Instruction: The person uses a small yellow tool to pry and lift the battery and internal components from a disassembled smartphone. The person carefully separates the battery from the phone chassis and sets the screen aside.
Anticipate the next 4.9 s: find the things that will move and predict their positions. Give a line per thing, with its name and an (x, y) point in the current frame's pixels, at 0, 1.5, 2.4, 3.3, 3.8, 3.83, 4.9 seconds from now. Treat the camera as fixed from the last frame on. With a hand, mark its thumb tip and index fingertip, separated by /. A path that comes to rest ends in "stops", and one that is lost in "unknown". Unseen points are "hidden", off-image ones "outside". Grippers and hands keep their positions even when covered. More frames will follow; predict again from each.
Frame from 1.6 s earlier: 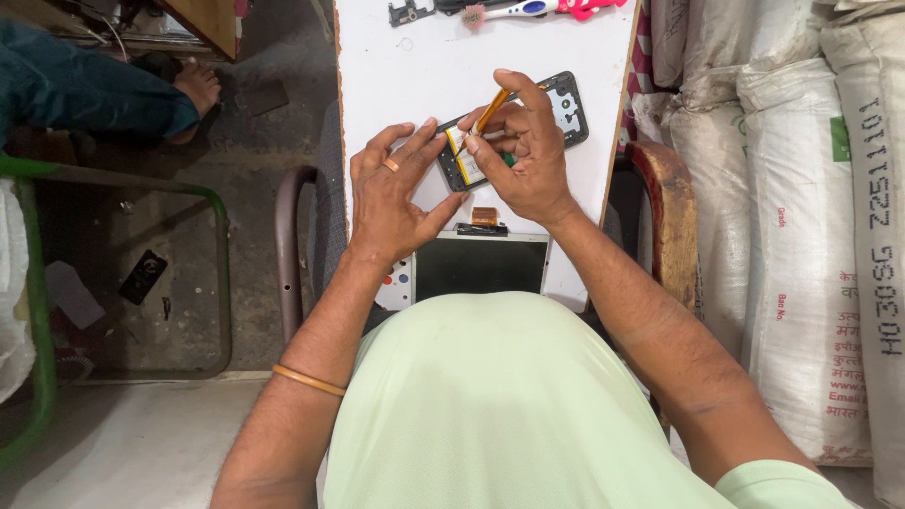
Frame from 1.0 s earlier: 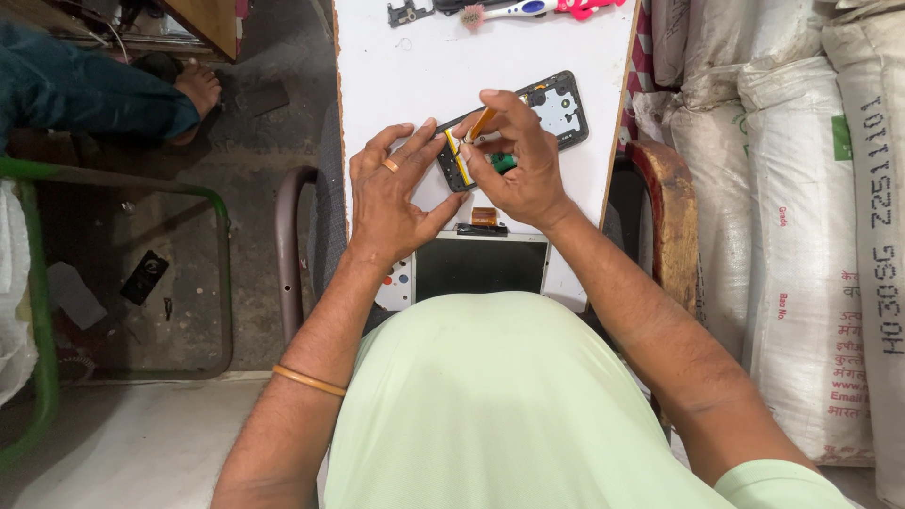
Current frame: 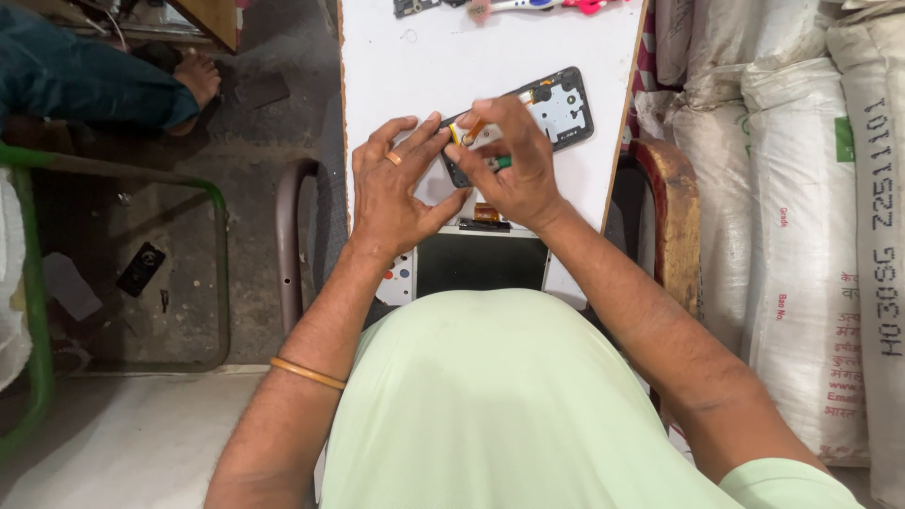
yellow-orange screwdriver: (474, 130) (482, 133) (480, 135) (488, 124) (502, 109) (502, 109) (477, 124)
left hand: (463, 195)/(446, 134) (464, 195)/(448, 136) (465, 195)/(446, 134) (468, 196)/(447, 134) (469, 192)/(442, 113) (469, 192)/(442, 113) (474, 195)/(430, 102)
right hand: (453, 150)/(477, 104) (464, 150)/(492, 106) (463, 150)/(490, 107) (476, 148)/(501, 90) (481, 133)/(524, 67) (481, 133)/(523, 67) (465, 145)/(484, 99)

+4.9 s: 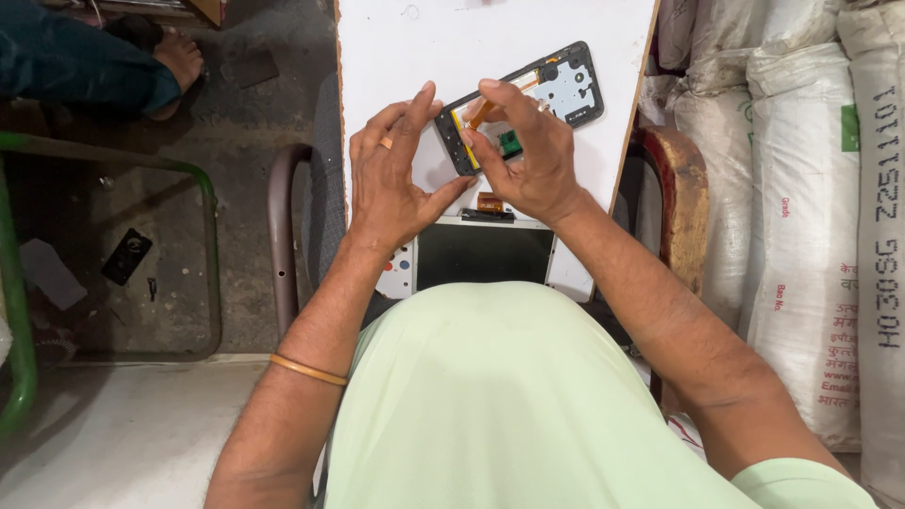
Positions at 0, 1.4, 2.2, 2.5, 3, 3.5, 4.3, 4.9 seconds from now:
yellow-orange screwdriver: (479, 113) (509, 87) (499, 70) (498, 72) (503, 76) (499, 86) (461, 120) (471, 115)
right hand: (466, 136)/(488, 87) (483, 114)/(536, 47) (476, 102)/(522, 28) (474, 106)/(520, 27) (480, 108)/(530, 36) (477, 115)/(522, 46) (465, 141)/(465, 100) (460, 140)/(467, 91)

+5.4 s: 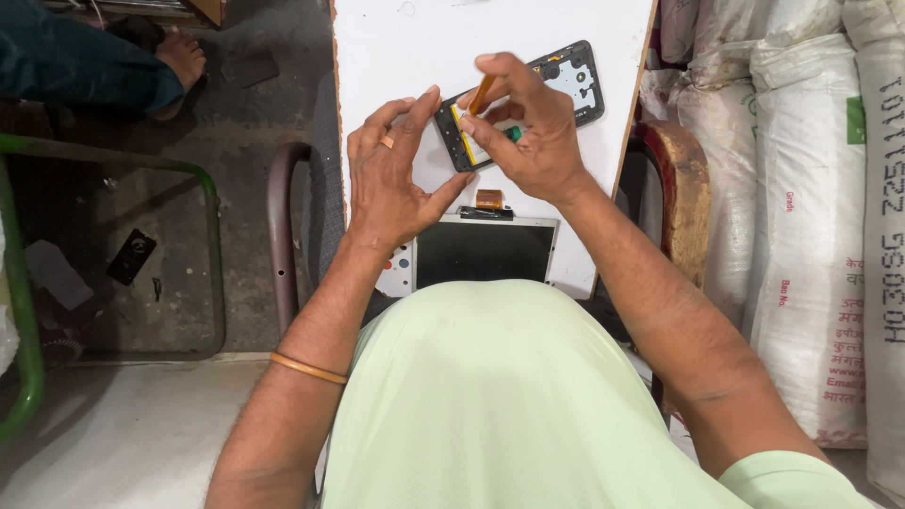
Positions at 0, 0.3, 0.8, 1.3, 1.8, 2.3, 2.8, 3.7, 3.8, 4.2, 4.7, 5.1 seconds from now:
yellow-orange screwdriver: (478, 98) (482, 98) (478, 125) (464, 126) (463, 127) (461, 128) (473, 125) (471, 119) (469, 119) (476, 116) stops
right hand: (462, 125)/(475, 64) (464, 129)/(482, 69) (471, 141)/(482, 102) (464, 143)/(470, 106) (460, 147)/(461, 113) (461, 146)/(465, 111) (471, 141)/(478, 103) (467, 138)/(474, 90) (468, 138)/(470, 92) (464, 136)/(486, 87) (456, 143)/(478, 93) (468, 140)/(483, 96)

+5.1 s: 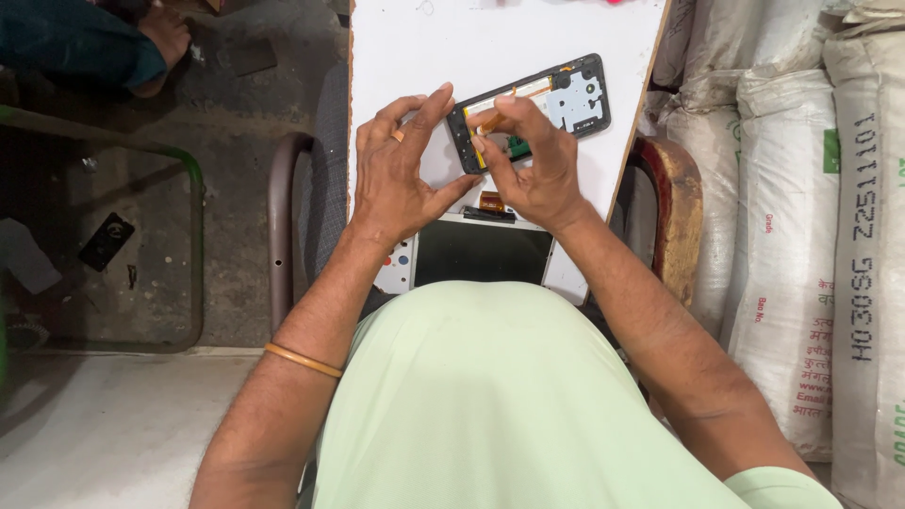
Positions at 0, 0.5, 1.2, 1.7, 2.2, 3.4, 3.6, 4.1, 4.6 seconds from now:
yellow-orange screwdriver: (491, 123) (508, 111) (512, 115) (515, 113) (525, 116) (510, 124) (513, 118) (507, 106) (512, 107)
left hand: (479, 185)/(448, 89) (482, 184)/(450, 88) (480, 188)/(455, 99) (482, 191)/(455, 104) (485, 194)/(459, 102) (484, 187)/(456, 95) (475, 177)/(451, 93) (480, 182)/(452, 93) (503, 201)/(468, 100)
right hand: (478, 141)/(499, 97) (486, 129)/(528, 78) (491, 139)/(536, 78) (491, 140)/(536, 79) (502, 138)/(549, 84) (493, 143)/(534, 92) (495, 141)/(534, 93) (493, 129)/(532, 72) (496, 136)/(529, 66)

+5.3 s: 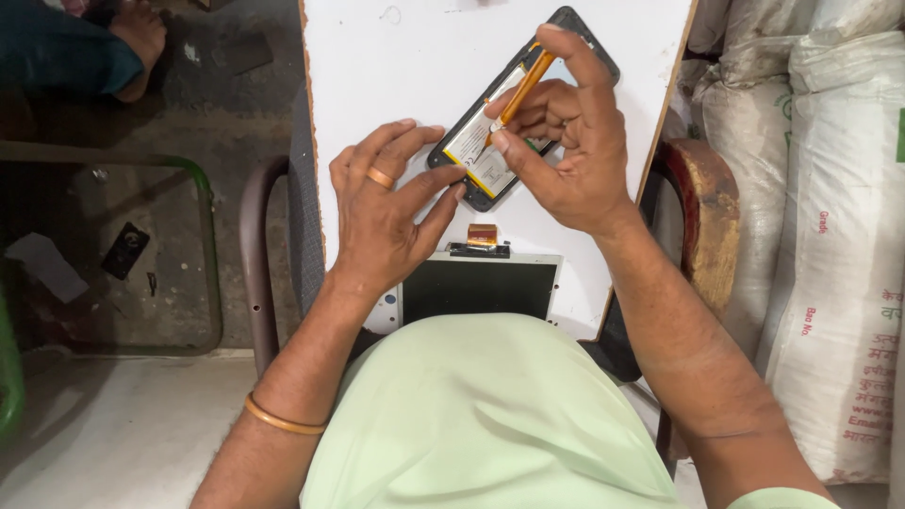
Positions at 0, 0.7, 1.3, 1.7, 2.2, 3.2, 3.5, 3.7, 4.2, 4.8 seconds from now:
yellow-orange screwdriver: (518, 96) (519, 96) (518, 98) (522, 98) (529, 93) (464, 178) (444, 204) (460, 180) (578, 72) (521, 112)
display screen with flex cable: (477, 293) (477, 293) (477, 293) (477, 293) (477, 293) (482, 287) (481, 289) (481, 293) (395, 172) (283, 161)
left hand: (458, 194)/(458, 180) (462, 182)/(458, 168) (478, 144)/(469, 137) (476, 152)/(469, 147) (450, 149)/(458, 136) (428, 275)/(418, 250) (434, 276)/(418, 247) (434, 283)/(411, 256) (277, 167)/(256, 166) (148, 173)/(154, 186)
right hand: (501, 134)/(552, 47) (497, 140)/(548, 45) (509, 126)/(554, 42) (517, 120)/(558, 41) (523, 110)/(568, 30) (458, 197)/(460, 144) (438, 228)/(428, 177) (453, 200)/(454, 143) (589, 65)/outside (512, 127)/(547, 54)

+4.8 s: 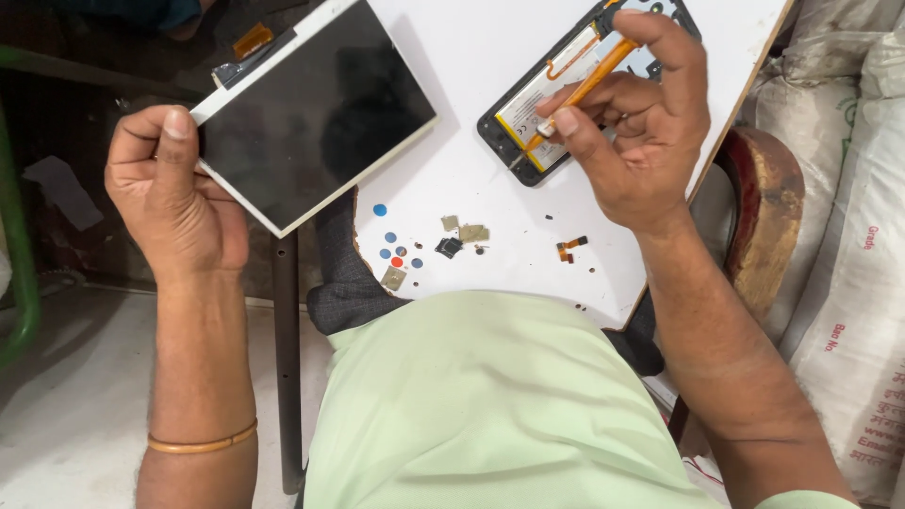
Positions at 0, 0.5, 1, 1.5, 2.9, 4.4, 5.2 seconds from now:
yellow-orange screwdriver: (583, 91) (518, 193) (479, 256) (492, 235) (583, 174) outside (758, 41)
opened black smartphone with battery: (587, 83) (587, 83) (587, 83) (587, 83) (587, 83) (587, 83) (585, 137)
display screen with flex cable: (314, 117) (250, 222) (262, 208) (266, 211) (307, 222) (474, 253) (468, 272)
small metal shield plate: (475, 232) (475, 232) (475, 232) (468, 227) (539, 206) hidden outside
left hand: (171, 115)/(176, 129) (118, 128)/(154, 164) (142, 140)/(170, 172) (146, 146)/(169, 170) (190, 160)/(213, 179) (481, 258)/(470, 227) (512, 220)/(519, 130)
right hand: (569, 106)/(626, 28) (481, 200)/(466, 163) (485, 262)/(485, 242) (494, 244)/(488, 225) (549, 205)/(548, 194) (609, 11)/outside (721, 30)/(695, 34)

